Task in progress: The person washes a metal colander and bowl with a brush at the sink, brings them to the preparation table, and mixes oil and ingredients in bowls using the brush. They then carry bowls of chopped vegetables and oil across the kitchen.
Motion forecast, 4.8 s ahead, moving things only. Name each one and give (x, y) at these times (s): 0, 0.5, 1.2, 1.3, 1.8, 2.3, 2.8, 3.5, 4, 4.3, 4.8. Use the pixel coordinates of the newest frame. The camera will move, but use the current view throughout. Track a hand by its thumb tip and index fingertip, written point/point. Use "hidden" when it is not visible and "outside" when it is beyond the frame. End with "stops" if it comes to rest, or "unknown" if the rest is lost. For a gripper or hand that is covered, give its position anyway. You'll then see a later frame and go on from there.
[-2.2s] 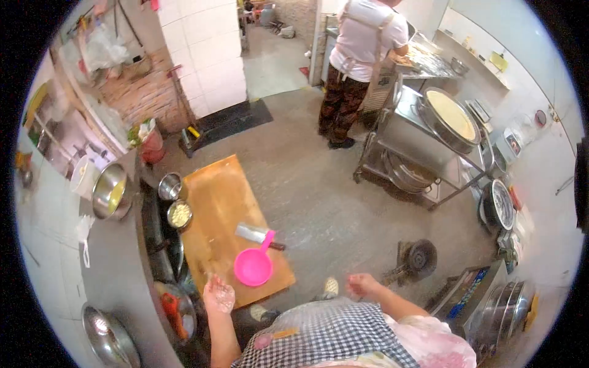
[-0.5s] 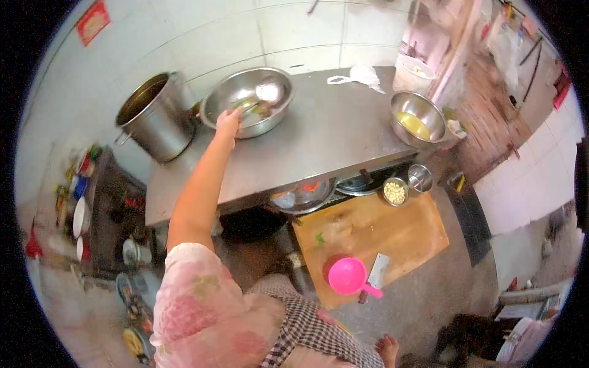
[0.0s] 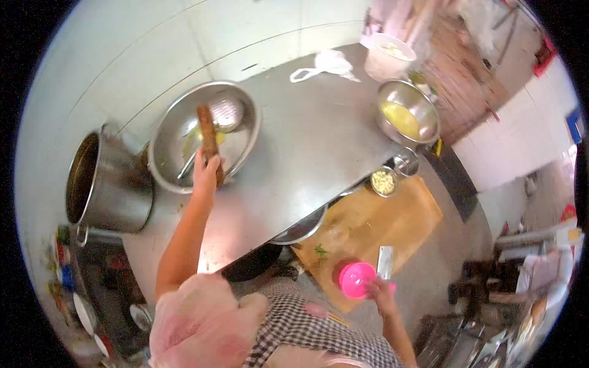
brown bamboo brush: (210, 144) (409, 264) outside outside outside outside outside outside outside hidden hidden
large steel mixing bowl: (408, 113) (408, 113) (424, 135) (428, 147) (485, 303) outside outside hidden outside hidden (515, 361)
left hand: (217, 157)/(211, 147) (391, 245)/(394, 233) (399, 145)/(402, 140) (405, 150)/(405, 147) (471, 318)/(477, 305) outside unknown
right hand: (369, 283)/(367, 279) (404, 263)/(404, 259) outside outside outside outside outside outside outside unknown

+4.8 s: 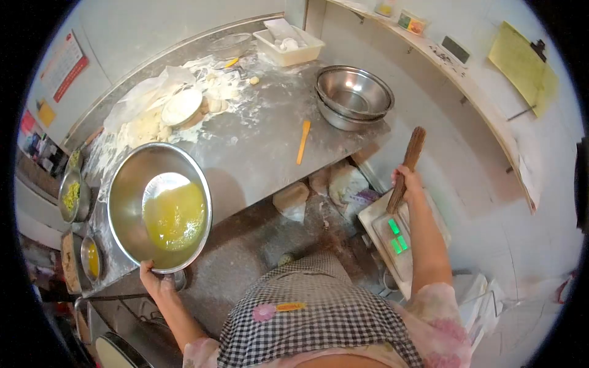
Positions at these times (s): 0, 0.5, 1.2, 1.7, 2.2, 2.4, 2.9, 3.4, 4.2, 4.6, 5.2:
brown bamboo brush: (407, 169) (389, 114) (399, 131) (368, 88) (363, 87) (369, 98) (367, 89) (354, 104) (357, 96) (354, 92) (350, 89)
large steel mixing bowl: (159, 208) (200, 152) (289, 59) (324, 58) (334, 62) (336, 64) (340, 64) (340, 64) (340, 60) (337, 58) (332, 53)
left hand: (148, 260)/(149, 249) (184, 202)/(181, 196) (258, 81)/(251, 76) (295, 72)/(291, 69) (305, 75)/(302, 73) (305, 77)/(302, 76) (310, 77)/(306, 76) (309, 78)/(307, 78) (309, 77)/(305, 75) (306, 75)/(302, 73) (302, 73)/(298, 68)
right hand: (399, 167)/(398, 168) (384, 110)/(381, 111) (397, 127)/(395, 129) (378, 96)/(373, 81) (369, 91)/(361, 81) (381, 102)/(370, 91) (376, 98)/(368, 86) (365, 112)/(356, 98) (370, 105)/(358, 91) (368, 101)/(354, 88) (366, 98)/(351, 86)

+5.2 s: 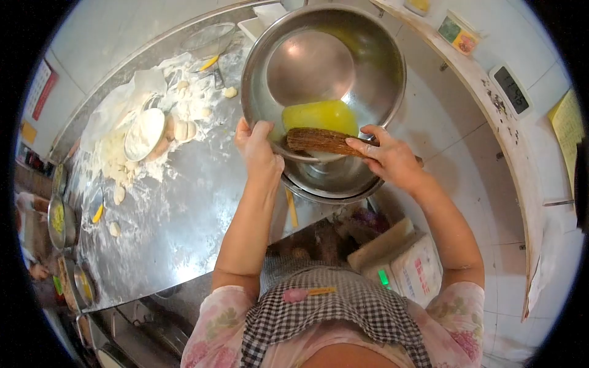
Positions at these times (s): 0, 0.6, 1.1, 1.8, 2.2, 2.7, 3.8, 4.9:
brown bamboo brush: (348, 145) (347, 138) (349, 135) (350, 131) (351, 128) (355, 127) (366, 121) (69, 274)
large steel mixing bowl: (323, 83) (322, 74) (323, 71) (322, 66) (324, 62) (325, 63) (347, 65) (52, 279)
left hand: (269, 122)/(261, 114) (265, 118)/(257, 112) (264, 116)/(259, 109) (261, 116)/(254, 107) (260, 116)/(252, 107) (260, 119)/(252, 107) (280, 118)/(270, 130) (72, 311)/(69, 310)
right hand: (371, 160)/(350, 142) (369, 154)/(349, 136) (371, 151)/(350, 133) (372, 145)/(350, 130) (374, 143)/(351, 127) (377, 142)/(356, 124) (391, 138)/(366, 119) (76, 268)/(65, 268)

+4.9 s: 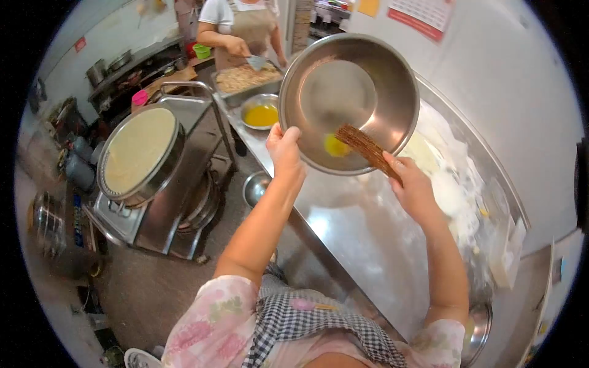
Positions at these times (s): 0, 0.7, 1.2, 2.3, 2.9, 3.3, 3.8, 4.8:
brown bamboo brush: (375, 156) (266, 80) (259, 126) (266, 96) (285, 104) (282, 99) (280, 99) (286, 117)
large steel mixing bowl: (349, 104) (224, 48) (247, 46) (265, 45) (261, 43) (245, 46) (192, 78) (215, 130)
left hand: (298, 131)/(294, 121) (214, 75)/(209, 81) (231, 68)/(224, 74) (241, 66)/(233, 68) (244, 62)/(238, 64) (228, 65)/(222, 67) (168, 108)/(166, 105) (193, 159)/(192, 156)
right hand: (395, 179)/(388, 154) (277, 89)/(272, 75) (244, 102)/(244, 85) (275, 102)/(269, 94) (287, 105)/(276, 102) (286, 101)/(276, 96) (287, 102)/(277, 97) (283, 116)/(274, 113)

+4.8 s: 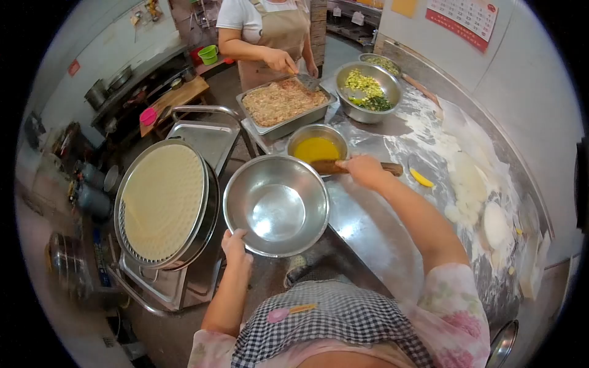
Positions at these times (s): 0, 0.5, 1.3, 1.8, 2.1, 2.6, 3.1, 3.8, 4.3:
brown bamboo brush: (355, 167) (349, 177) (504, 322) (499, 366) (494, 357) hidden hidden hidden hidden
large steel mixing bowl: (276, 205) (275, 205) (456, 292) (480, 323) (483, 283) stops
three-tier steel trolley: (184, 212) (184, 212) (184, 212) (184, 212) (184, 212) (184, 212) (191, 215) (198, 220) (182, 237)
left hand: (244, 231)/(241, 224) (244, 229)/(240, 223) (449, 288)/(449, 275) (475, 314)/(474, 306) (475, 306)/(469, 301) (262, 292)/(254, 289) (147, 294)/(133, 298) (148, 301)/(138, 304) (115, 274)/(109, 277)
right hand: (352, 168)/(339, 161) (348, 180)/(341, 165) (504, 335)/(502, 319) outside/(502, 362) (505, 353)/(508, 348) (456, 247)/(454, 232) (224, 167)/(222, 152) (224, 128)/(225, 117) (205, 170)/(206, 152)

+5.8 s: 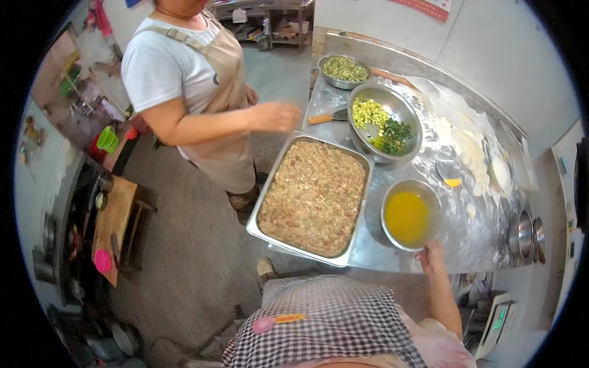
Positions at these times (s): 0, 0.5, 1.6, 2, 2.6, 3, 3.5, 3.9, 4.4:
small steel bowl of yellow oil: (410, 214) (417, 199) (323, 169) (305, 163) (301, 130) hidden hidden hidden hidden
shallow steel bowl of mixed chopped vegetables: (344, 71) (344, 71) (344, 71) (344, 71) (344, 71) (343, 68) (283, 52) (255, 25) (250, 27)
left hand: (252, 314)/(250, 315) (277, 253)/(282, 252) (196, 217)/(198, 215) (231, 159)/(236, 156) (219, 123)/(222, 125) (219, 85)/(221, 88) (269, 47)/(276, 52) (255, 27)/(262, 28) (229, 41)/(233, 38)
right hand: (426, 239)/(425, 233) (421, 230)/(420, 225) (336, 199)/(338, 194) (319, 180)/(321, 179) (324, 86)/(322, 95) (348, 87)/(345, 88) (290, 77)/(291, 79) (268, 34)/(269, 35) (264, 31)/(265, 32)

